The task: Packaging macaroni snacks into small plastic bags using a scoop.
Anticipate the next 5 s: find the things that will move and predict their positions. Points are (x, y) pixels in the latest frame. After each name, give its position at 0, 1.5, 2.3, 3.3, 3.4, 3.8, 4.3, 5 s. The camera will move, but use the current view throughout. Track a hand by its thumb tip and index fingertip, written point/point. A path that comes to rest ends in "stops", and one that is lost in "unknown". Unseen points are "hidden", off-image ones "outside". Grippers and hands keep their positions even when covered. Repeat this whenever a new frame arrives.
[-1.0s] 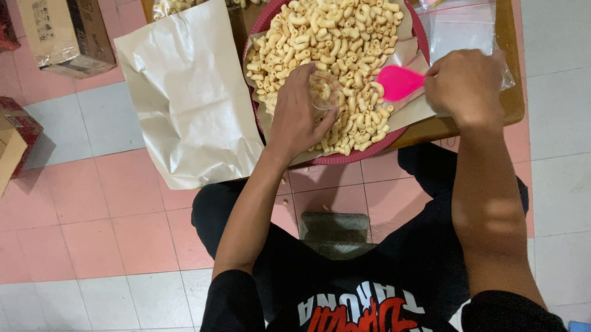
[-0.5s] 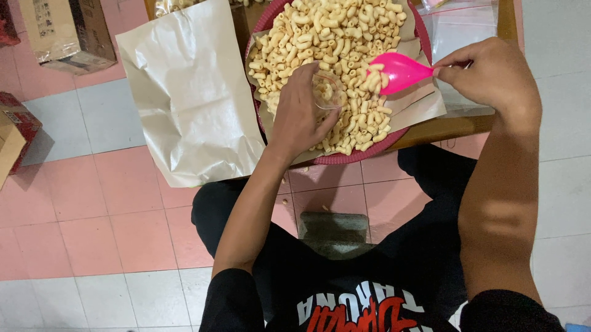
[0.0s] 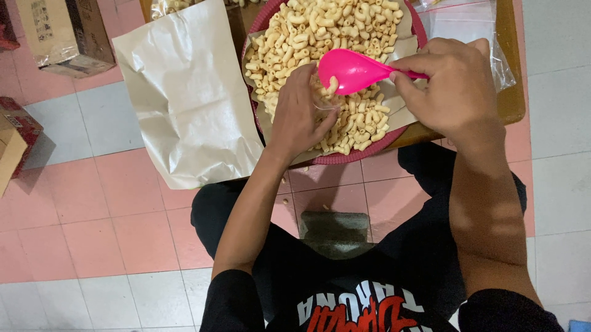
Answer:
pink plastic scoop: (368, 71) (422, 49) (408, 62) (379, 58) (397, 46) (428, 58) (421, 63) (411, 67)
small clear zip bag of macaroni: (324, 93) (273, 102) (317, 89) (327, 89) (326, 89) (298, 91) (285, 110) (314, 100)
left hand: (337, 107)/(315, 66) (230, 82)/(242, 42) (330, 100)/(306, 58) (341, 99)/(318, 57) (340, 100)/(316, 57) (312, 97)/(278, 47) (238, 96)/(264, 40) (296, 92)/(297, 44)
right hand: (400, 73)/(398, 64) (457, 48)/(453, 37) (440, 56)/(442, 51) (412, 54)/(412, 47) (431, 46)/(432, 37) (459, 57)/(462, 50) (441, 73)/(454, 53) (326, 128)/(318, 97)

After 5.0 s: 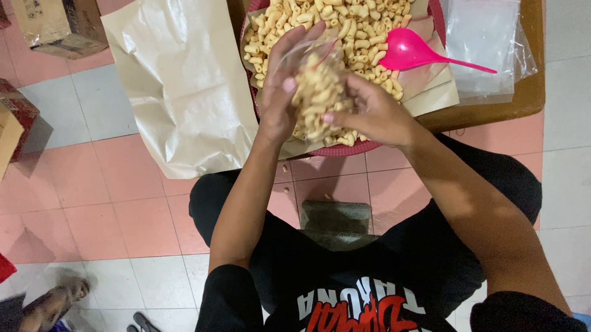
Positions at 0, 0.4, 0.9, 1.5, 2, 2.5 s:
small clear zip bag of macaroni: (319, 90) (325, 88) (335, 106) (335, 92) stops
left hand: (300, 82)/(301, 28) (294, 65)/(313, 61) (312, 73)/(326, 69) (305, 69)/(308, 64) (302, 69)/(304, 69) (303, 69)/(305, 70)
right hand: (330, 120)/(323, 87) (340, 104)/(341, 73) (370, 67)/(370, 63) (369, 68)/(370, 63) (372, 70)/(373, 65) (374, 70)/(375, 65)

